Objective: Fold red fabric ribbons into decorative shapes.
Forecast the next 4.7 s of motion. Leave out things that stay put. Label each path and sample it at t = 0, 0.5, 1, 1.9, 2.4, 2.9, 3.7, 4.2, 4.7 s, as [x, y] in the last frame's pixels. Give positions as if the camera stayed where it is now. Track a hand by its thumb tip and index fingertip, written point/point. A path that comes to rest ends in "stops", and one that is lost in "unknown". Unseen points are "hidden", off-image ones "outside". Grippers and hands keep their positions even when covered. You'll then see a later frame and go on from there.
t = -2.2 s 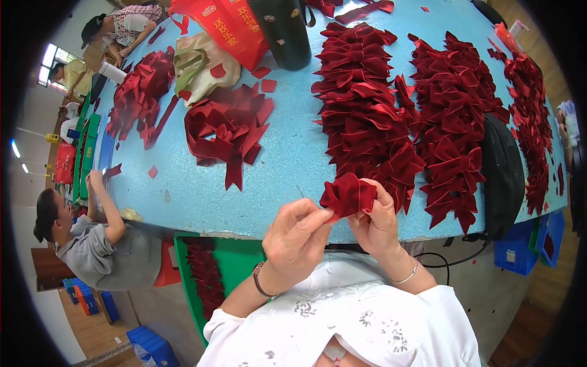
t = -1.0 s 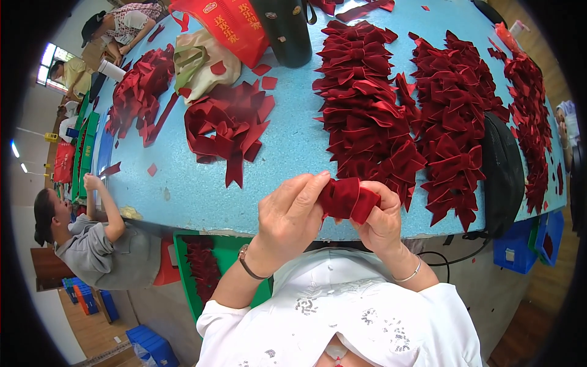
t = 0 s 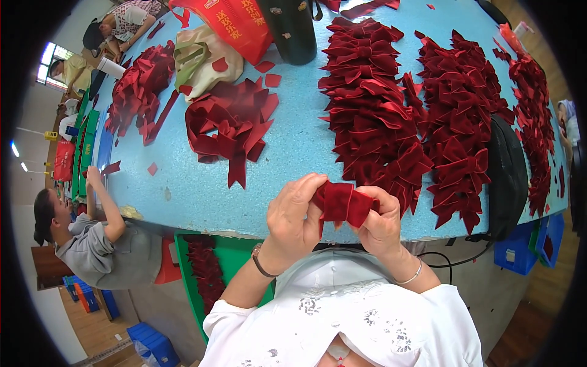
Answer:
left hand: [313, 198]/[322, 177] [321, 197]/[316, 182] [332, 190]/[337, 192] [331, 182]/[339, 187] [320, 179]/[334, 186] [323, 181]/[334, 184] [323, 180]/[335, 189] [333, 189]/[344, 193] [335, 191]/[346, 194]

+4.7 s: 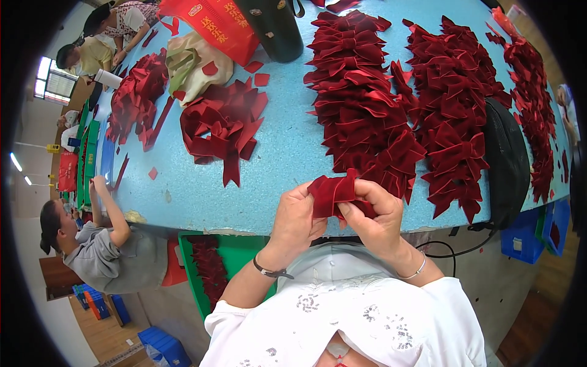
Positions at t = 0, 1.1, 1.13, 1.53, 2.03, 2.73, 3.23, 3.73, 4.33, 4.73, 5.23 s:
left hand: [325, 185]/[337, 187] [309, 179]/[313, 178] [309, 180]/[314, 179] [312, 183]/[321, 182] [314, 183]/[320, 183] [322, 183]/[331, 182] [321, 183]/[317, 180] [319, 197]/[323, 190] [311, 181]/[322, 186] [314, 184]/[324, 195] [315, 186]/[323, 197]
right hand: [341, 202]/[342, 189] [352, 196]/[346, 194] [352, 195]/[346, 194] [351, 189]/[344, 192] [341, 200]/[340, 196] [335, 210]/[328, 198] [333, 211]/[330, 198] [331, 212]/[328, 199] [337, 206]/[335, 195] [353, 194]/[351, 181] [351, 198]/[348, 186]

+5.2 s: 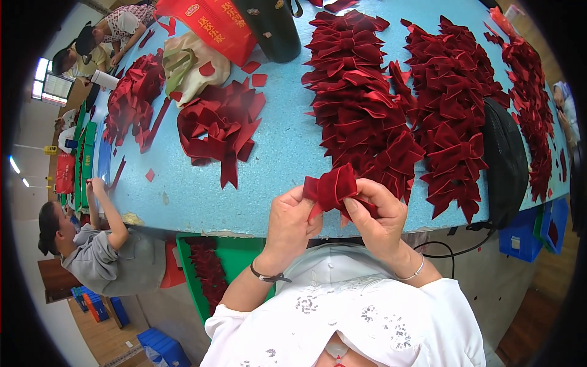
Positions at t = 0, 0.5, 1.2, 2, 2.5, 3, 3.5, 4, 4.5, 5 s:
dark red velvet ribbon: [334, 187] [336, 187] [332, 186] [321, 187] [324, 197] [328, 225] [354, 297] [352, 276] [352, 261] [347, 275]
left hand: [314, 187]/[322, 198] [317, 189]/[326, 195] [297, 183]/[298, 166] [297, 176]/[307, 171] [300, 188]/[308, 179] [305, 221]/[320, 215] [316, 333]/[351, 315] [321, 313]/[350, 289] [321, 267]/[321, 260] [327, 280]/[328, 261]
right hand: [351, 199]/[347, 187] [349, 192]/[352, 180] [351, 189]/[355, 171] [348, 201]/[346, 177] [349, 199]/[347, 175] [360, 226]/[346, 197] [340, 310]/[376, 264] [375, 265]/[393, 231] [384, 238]/[356, 217] [359, 251]/[350, 218]

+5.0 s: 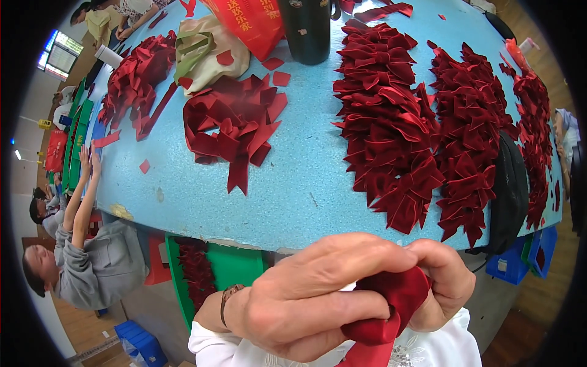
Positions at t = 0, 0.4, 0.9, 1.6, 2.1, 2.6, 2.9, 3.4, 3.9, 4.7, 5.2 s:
dark red velvet ribbon: [394, 303] [399, 292] [385, 276] [384, 222] [377, 223] [370, 230] [366, 220] [376, 229] [359, 211] [347, 206] [360, 216]
left hand: [374, 309]/[381, 291] [364, 321]/[362, 304] [363, 293]/[353, 288] [373, 218]/[376, 217] [345, 215]/[341, 222] [337, 232]/[318, 237] [330, 221]/[319, 224] [363, 220]/[366, 217] [325, 214]/[325, 194] [324, 183]/[335, 183] [336, 212]/[331, 198]
right hand: [402, 279]/[398, 246] [420, 259]/[400, 242] [404, 248]/[375, 238] [408, 221]/[420, 202] [391, 227]/[406, 210] [385, 228]/[399, 210] [385, 218]/[401, 196] [398, 216]/[412, 198] [388, 211]/[402, 189] [380, 209]/[377, 194] [385, 213]/[386, 201]

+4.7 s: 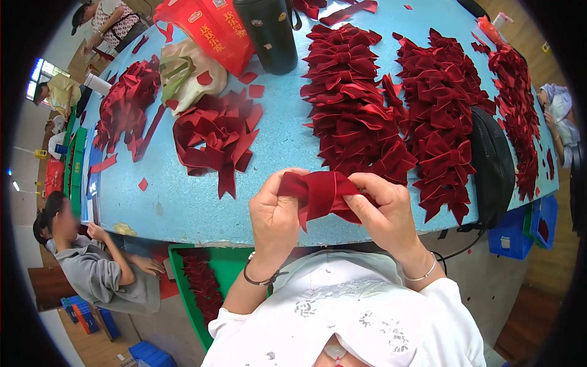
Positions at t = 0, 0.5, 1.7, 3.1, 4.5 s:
dark red velvet ribbon: [321, 195] [332, 201] [360, 232] [266, 202] [298, 218]
left hand: [296, 175]/[308, 175] [307, 199]/[303, 188] [343, 261]/[333, 246] [213, 179]/[232, 170] [265, 207]/[280, 184]
right hand: [353, 194]/[348, 181] [358, 197]/[357, 186] [367, 213]/[382, 192] [363, 212]/[363, 199] [309, 214]/[295, 198]

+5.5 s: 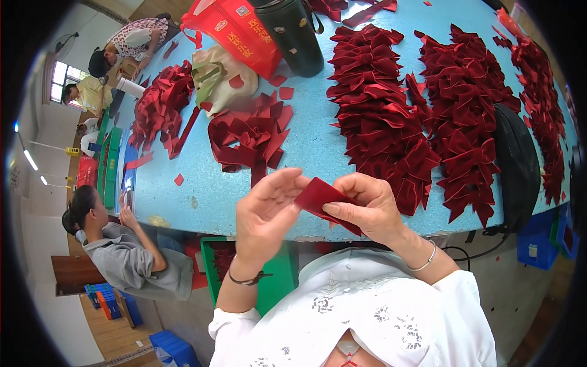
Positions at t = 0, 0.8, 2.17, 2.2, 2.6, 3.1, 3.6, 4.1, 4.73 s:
dark red velvet ribbon: [326, 202] [320, 225] [322, 226] [322, 226] [310, 232] [317, 215] [317, 207] [304, 189] [276, 193]
left hand: [299, 200]/[299, 177] [290, 205]/[301, 199] [311, 209]/[320, 208] [311, 208]/[320, 207] [315, 204]/[325, 206] [314, 200]/[317, 202] [310, 187]/[317, 193] [286, 152]/[305, 161] [250, 164]/[282, 164]
right hand: [331, 210]/[329, 196] [333, 222]/[326, 212] [331, 219]/[334, 213] [330, 220]/[334, 214] [327, 226]/[330, 222] [332, 228]/[328, 219] [329, 230]/[324, 220] [317, 235]/[312, 222] [308, 206]/[310, 185]

